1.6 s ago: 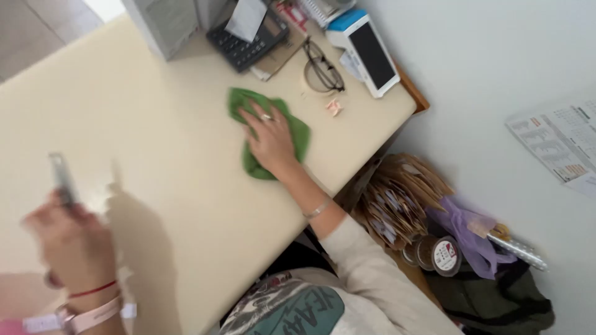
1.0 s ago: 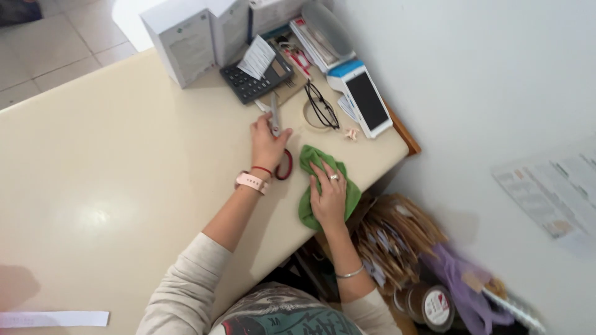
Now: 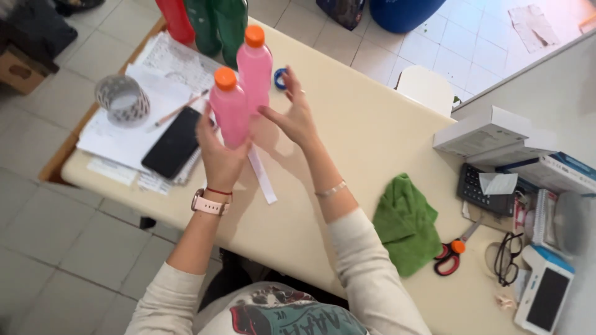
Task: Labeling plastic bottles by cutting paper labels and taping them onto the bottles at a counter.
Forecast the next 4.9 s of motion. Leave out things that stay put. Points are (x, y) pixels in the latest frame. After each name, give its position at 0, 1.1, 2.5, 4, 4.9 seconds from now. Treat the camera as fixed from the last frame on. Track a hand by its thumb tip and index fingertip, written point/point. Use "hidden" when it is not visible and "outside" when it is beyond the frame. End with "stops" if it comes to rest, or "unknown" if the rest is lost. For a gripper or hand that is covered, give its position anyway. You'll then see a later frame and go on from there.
pink bottle with orange cap: (229, 110) (380, 113) (378, 108) stops
pink bottle with orange cap: (254, 70) (419, 124) (413, 120) stops
green bottle: (204, 26) (204, 26) (243, 47) (282, 84) (282, 84)
green bottle: (232, 30) (232, 30) (307, 83) (322, 94) (322, 94)
red bottle with green cap: (175, 19) (175, 19) (175, 19) (195, 61) (249, 91)
left hand: (253, 137)/(208, 104) (378, 135)/(368, 101) (271, 77)/(252, 38) (232, 84)/(185, 43) (296, 181)/(275, 164)
right hand: (255, 109)/(287, 65) (378, 133)/(414, 125) (301, 103)/(337, 83) (343, 134)/(347, 130) (351, 228)/(353, 226)

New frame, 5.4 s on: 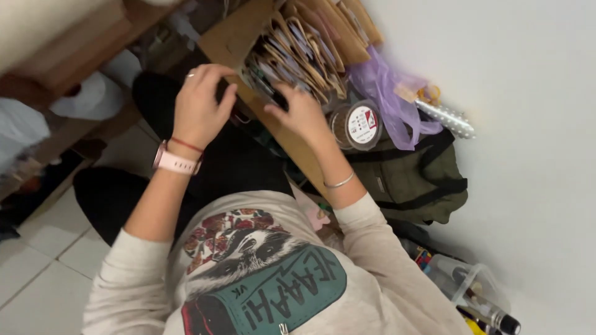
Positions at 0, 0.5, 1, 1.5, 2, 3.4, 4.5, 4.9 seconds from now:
bunch of brown paper envelopes: (303, 48) (340, 88) (331, 86) (334, 95) (328, 104) (317, 114) (316, 118) (316, 121)
left hand: (235, 86)/(233, 73) (297, 84)/(304, 71) (306, 89)/(296, 83) (277, 103)/(296, 111) (294, 103)/(306, 74) (294, 113)/(287, 98) (294, 115)/(309, 79) (300, 118)/(293, 104)
right hand: (267, 106)/(275, 85) (361, 92)/(349, 77) (341, 100)/(345, 87) (362, 104)/(361, 102) (354, 108)/(353, 101) (326, 128)/(344, 109) (323, 128)/(343, 93) (355, 109)/(369, 104)

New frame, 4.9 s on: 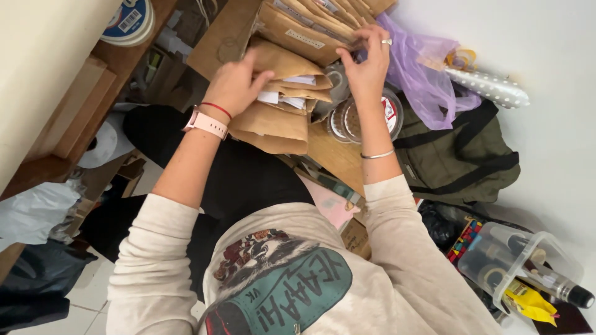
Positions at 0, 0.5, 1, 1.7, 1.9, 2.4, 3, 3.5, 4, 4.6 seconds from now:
bunch of brown paper envelopes: (292, 74) (295, 73) (294, 74) (293, 74) (293, 73) (292, 74) (303, 72) stops
left hand: (272, 74)/(260, 57) (267, 57)/(262, 60) (271, 52)/(255, 22) (254, 68)/(259, 68) (258, 67)/(265, 69) (245, 76)/(253, 78) (274, 46)/(294, 19) (284, 36)/(288, 21) (275, 51)/(281, 48) (271, 70)/(273, 72)
right hand: (337, 47)/(353, 36) (328, 63)/(346, 24) (332, 49)/(347, 32) (318, 60)/(335, 13) (309, 62)/(320, 42) (354, 2)/(357, 11) (325, 46)/(339, 46) (329, 35)/(339, 39) (348, 3)/(348, 35) outside/(357, 1)

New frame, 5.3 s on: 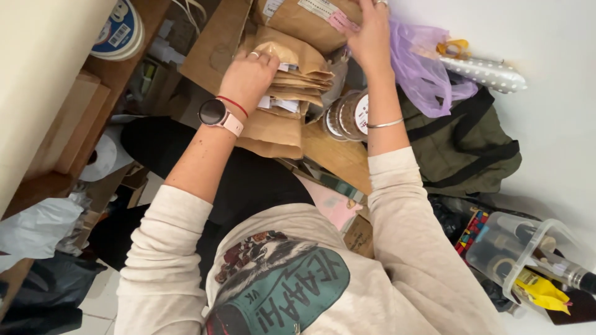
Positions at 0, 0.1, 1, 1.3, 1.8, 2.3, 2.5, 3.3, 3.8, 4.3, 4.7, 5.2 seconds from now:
bunch of brown paper envelopes: (294, 79) (294, 78) (298, 77) (295, 79) (298, 79) (294, 76) (284, 79) (275, 99) stops
brown envelope with pink and white labels: hidden hidden hidden (324, 17) (306, 15) (300, 17) (301, 6) outside outside outside outside outside
left hand: (259, 74)/(272, 54) (255, 73)/(269, 56) (273, 70)/(270, 63) (275, 70)/(266, 70) (263, 69)/(275, 59) (263, 71)/(278, 57) (260, 72)/(260, 47) outside outside outside outside outside
right hand: (341, 28)/outside (349, 22)/outside (320, 24)/(334, 7) (309, 62)/(312, 62) (330, 26)/(333, 0) (320, 28)/(318, 27) (330, 12)/(331, 12) outside outside outside outside outside

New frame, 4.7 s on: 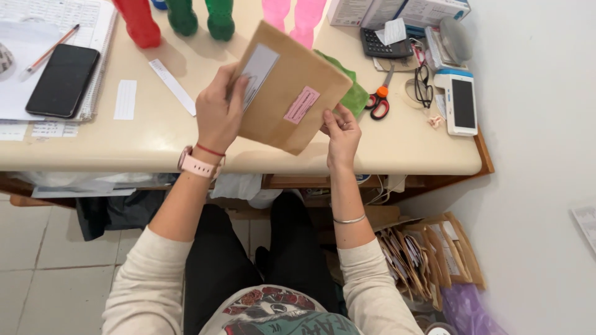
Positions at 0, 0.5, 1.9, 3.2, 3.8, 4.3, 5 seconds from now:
brown envelope with pink and white labels: (287, 88) (290, 80) (200, 101) (184, 114) (184, 114) (184, 114) (207, 133)
loose stack of white paper labels: hidden hidden (289, 99) (243, 114) (241, 114) (257, 121) (285, 129)
banded bundle of white paper labels: hidden hidden (307, 122) (292, 115) (354, 130) stops
left hand: (245, 76)/(243, 69) (255, 55)/(258, 52) (158, 89)/(125, 67) (249, 109)/(257, 104) (237, 112)/(246, 100) (259, 119)/(255, 109) (189, 169)/(198, 156)
right hand: (326, 109)/(333, 101) (327, 102)/(331, 103) (299, 123)/(305, 113) (295, 105)/(295, 96) (306, 128)/(309, 117) (274, 132)/(285, 130) (294, 136)/(296, 134)

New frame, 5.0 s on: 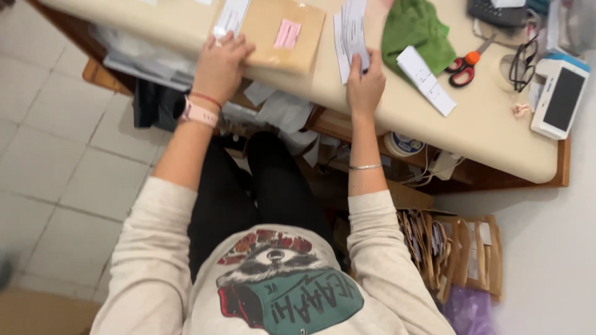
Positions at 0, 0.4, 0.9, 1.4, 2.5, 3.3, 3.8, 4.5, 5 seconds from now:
brown envelope with pink and white labels: (270, 30) (269, 34) (254, 16) (253, 19) outside outside (266, 5) (422, 58) (518, 251)
loose stack of white paper labels: (352, 37) (340, 32) outside outside outside outside outside hidden hidden
banded bundle of white paper labels: (426, 81) (426, 81) (416, 66) (385, 42) (339, 28) (306, 45) (304, 50) hidden hidden
left hand: (244, 59)/(256, 50) (232, 46)/(244, 27) (314, 51)/(301, 30) (310, 32)/(295, 10) (291, 36)/(289, 29) (282, 20)/(271, 31) (305, 26)/(302, 30) (429, 3)/(409, 22) (400, 50)/(395, 55)
right hand: (357, 55)/(359, 54) (342, 44)/(379, 25) (403, 82)/(438, 60) (392, 33)/(391, 31) (347, 17)/(353, 7) (308, 37)/(313, 9) (310, 28)/(308, 25) (388, 101)/(445, 72) (504, 272)/(511, 272)

